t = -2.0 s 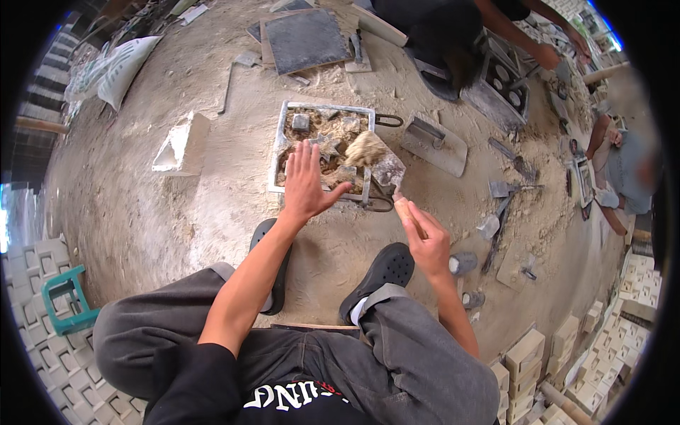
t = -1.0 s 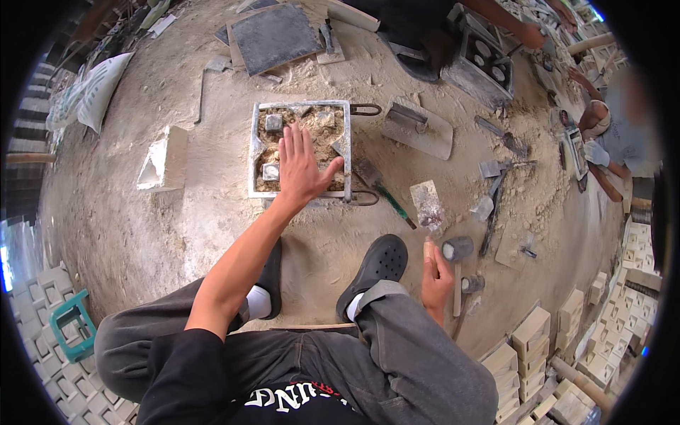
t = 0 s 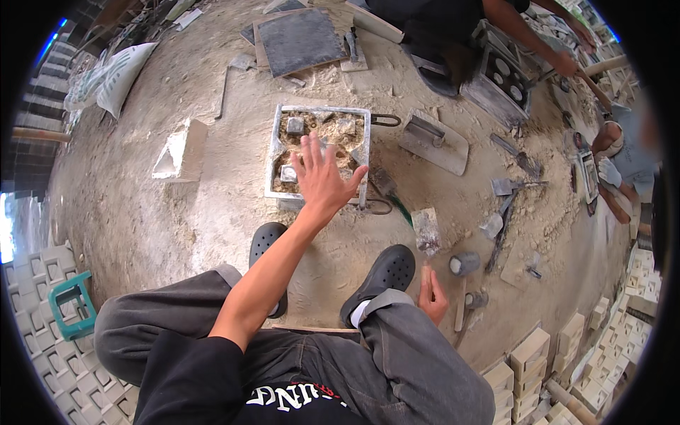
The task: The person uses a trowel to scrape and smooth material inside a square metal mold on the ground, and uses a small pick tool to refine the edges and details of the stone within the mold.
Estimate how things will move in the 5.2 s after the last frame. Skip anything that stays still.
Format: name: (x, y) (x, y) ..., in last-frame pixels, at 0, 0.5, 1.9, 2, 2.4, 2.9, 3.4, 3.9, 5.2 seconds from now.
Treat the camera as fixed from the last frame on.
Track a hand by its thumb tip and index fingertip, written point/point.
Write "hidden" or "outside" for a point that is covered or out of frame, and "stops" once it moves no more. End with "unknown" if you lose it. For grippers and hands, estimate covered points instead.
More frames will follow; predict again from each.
wooden-handled trowel: (427, 242) (423, 241) (423, 243) (423, 243) (454, 244) (515, 250) (531, 239) (514, 240) (327, 151)
left hand: (366, 170)/(327, 144) (334, 182)/(302, 159) (366, 184)/(339, 163) (368, 187)/(341, 163) (360, 182)/(345, 165) (350, 210)/(365, 181) (288, 220)/(303, 178) (282, 157)/(266, 119) (318, 170)/(286, 130)
right hand: (426, 280)/(434, 269) (423, 280)/(430, 270) (422, 282)/(428, 274) (422, 282)/(428, 275) (449, 277)/(453, 271) (515, 262)/(512, 261) (534, 242)/(530, 243) (513, 263)/(516, 257) (356, 189)/(356, 169)

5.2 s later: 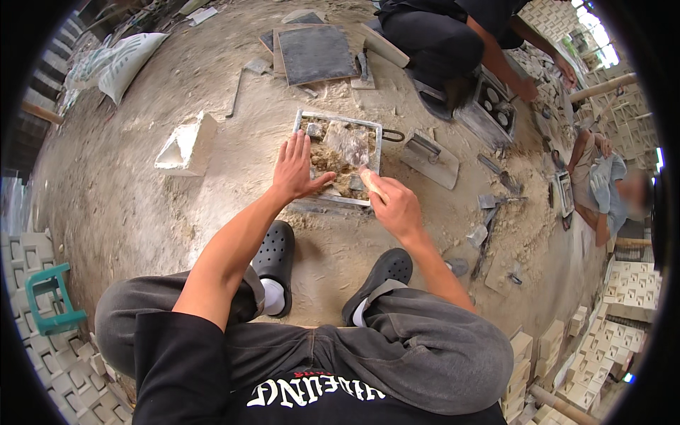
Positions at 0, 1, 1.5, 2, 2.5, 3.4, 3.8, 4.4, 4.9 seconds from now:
wooden-handled trowel: (355, 155) (456, 218) (448, 226) stops
green-handled metal tamping tool: (396, 210) (396, 210) (396, 209) (409, 207) (452, 183) (365, 189) (363, 185) stops
left hand: (332, 175)/(304, 135) (348, 187)/(351, 151) (335, 185)/(336, 148) (323, 198)/(327, 151) (358, 225)/(346, 186) (289, 66)/(290, 57) (276, 79)/(251, 87) (238, 102)/(220, 110) (280, 101)/(266, 101)
right hand: (374, 192)/(374, 175) (446, 237)/(460, 232) (400, 230)/(410, 226) (416, 219)/(420, 218) (468, 151)/(471, 167) (387, 140)/(386, 177) (391, 131)/(389, 173) (374, 139)/(377, 173) (377, 147)/(376, 179)

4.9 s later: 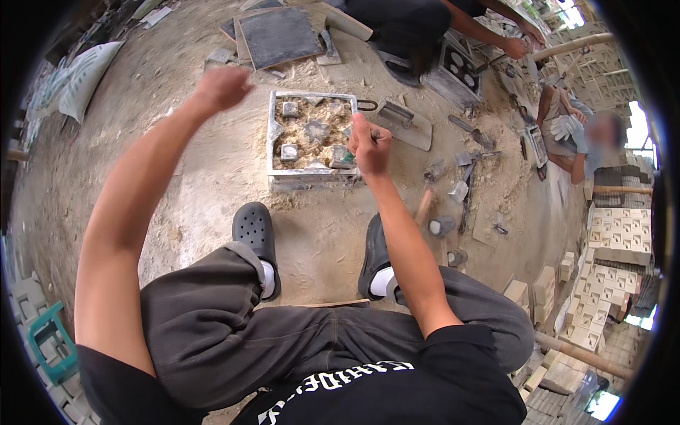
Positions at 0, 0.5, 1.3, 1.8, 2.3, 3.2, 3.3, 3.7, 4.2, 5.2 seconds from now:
green-handled metal tamping tool: (348, 156) (370, 158) (361, 148) (354, 146) (354, 150) (350, 154) (342, 159) (356, 152) (351, 154) (351, 154)
left hand: (253, 86)/(239, 87) (319, 208)/(343, 180) (252, 90)/(253, 81) (265, 147)/(263, 132) (262, 164)/(274, 142) (286, 184)/(272, 134) (295, 193)/(277, 142) (296, 197)/(300, 151) (269, 169)/(281, 134) (273, 157)/(264, 156)
right hand: (359, 116)/(361, 147) (394, 110)/(388, 142) (381, 97)/(380, 133) (381, 97)/(381, 132) (385, 111)/(383, 146) (380, 124)/(374, 156) (365, 131)/(363, 159) (370, 122)/(369, 151) (362, 123)/(358, 150) (377, 121)/(375, 150)

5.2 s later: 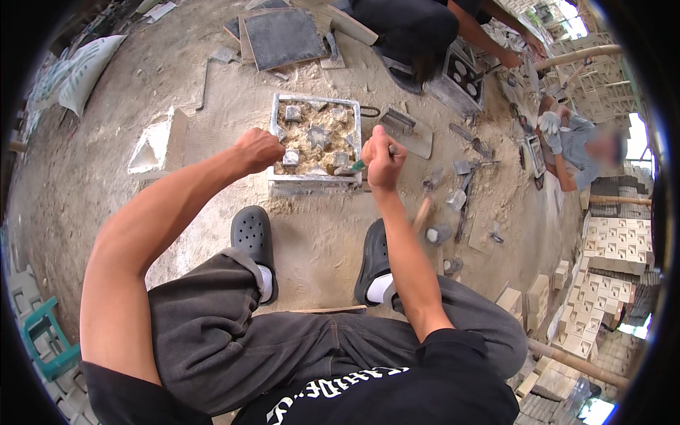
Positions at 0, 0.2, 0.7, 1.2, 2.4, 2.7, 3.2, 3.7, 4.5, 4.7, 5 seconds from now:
green-handled metal tamping tool: (356, 166) (357, 166) (352, 168) (378, 144) (375, 150) (359, 157) (365, 152) (370, 154) (363, 158) (378, 153) (367, 154)
right hand: (381, 130)/(377, 159) (382, 127)/(376, 158) (375, 136)/(367, 161) (414, 111)/(412, 138) (414, 110)/(402, 135) (385, 113)/(376, 137) (393, 104)/(381, 130) (408, 109)/(394, 132) (404, 119)/(389, 141) (422, 116)/(402, 139) (405, 111)/(396, 136)

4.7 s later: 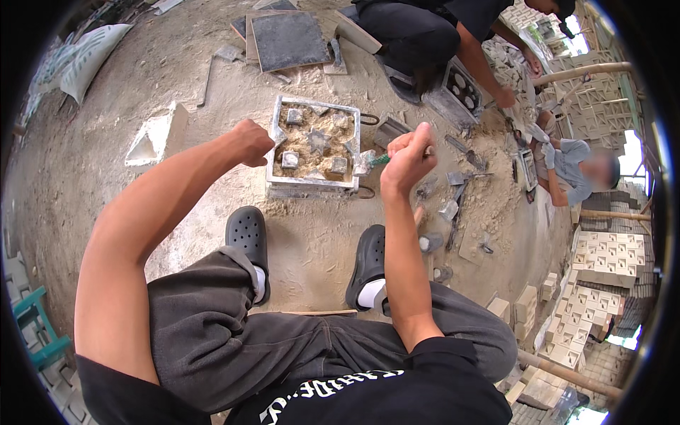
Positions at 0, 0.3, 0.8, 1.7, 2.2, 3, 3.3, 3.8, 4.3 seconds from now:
green-handled metal tamping tool: (377, 160) (367, 162) (351, 173) (354, 170) (349, 145) (334, 156) (338, 146) (339, 154) (336, 166)
left hand: (262, 162)/(255, 151) (264, 164)/(257, 154) (262, 163)/(256, 151) (262, 165)/(255, 155) (266, 162)/(259, 152) (273, 153)/(266, 142) (269, 147)/(261, 139) (266, 143)/(259, 131) (276, 132)/(267, 132)
right hand: (422, 127)/(401, 149) (406, 121)/(395, 145) (372, 142)/(369, 162) (386, 133)/(361, 152) (405, 98)/(371, 126) (347, 111)/(346, 141) (354, 96)/(353, 131) (354, 109)/(353, 141) (351, 134)/(356, 158)

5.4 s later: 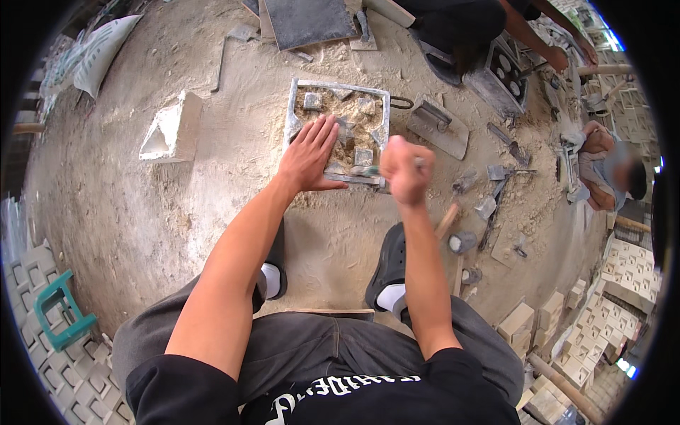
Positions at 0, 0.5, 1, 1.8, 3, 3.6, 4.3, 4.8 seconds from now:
green-handled metal tamping tool: (372, 170) (375, 170) (368, 165) (349, 155) (345, 151) (338, 158) (355, 151) (355, 151)
right hand: (397, 136)/(395, 171) (395, 138)/(397, 173) (401, 132)/(392, 166) (390, 112)/(372, 144) (371, 100)/(360, 131) (336, 120)/(347, 149) (385, 112)/(387, 145) (384, 112)/(388, 144)

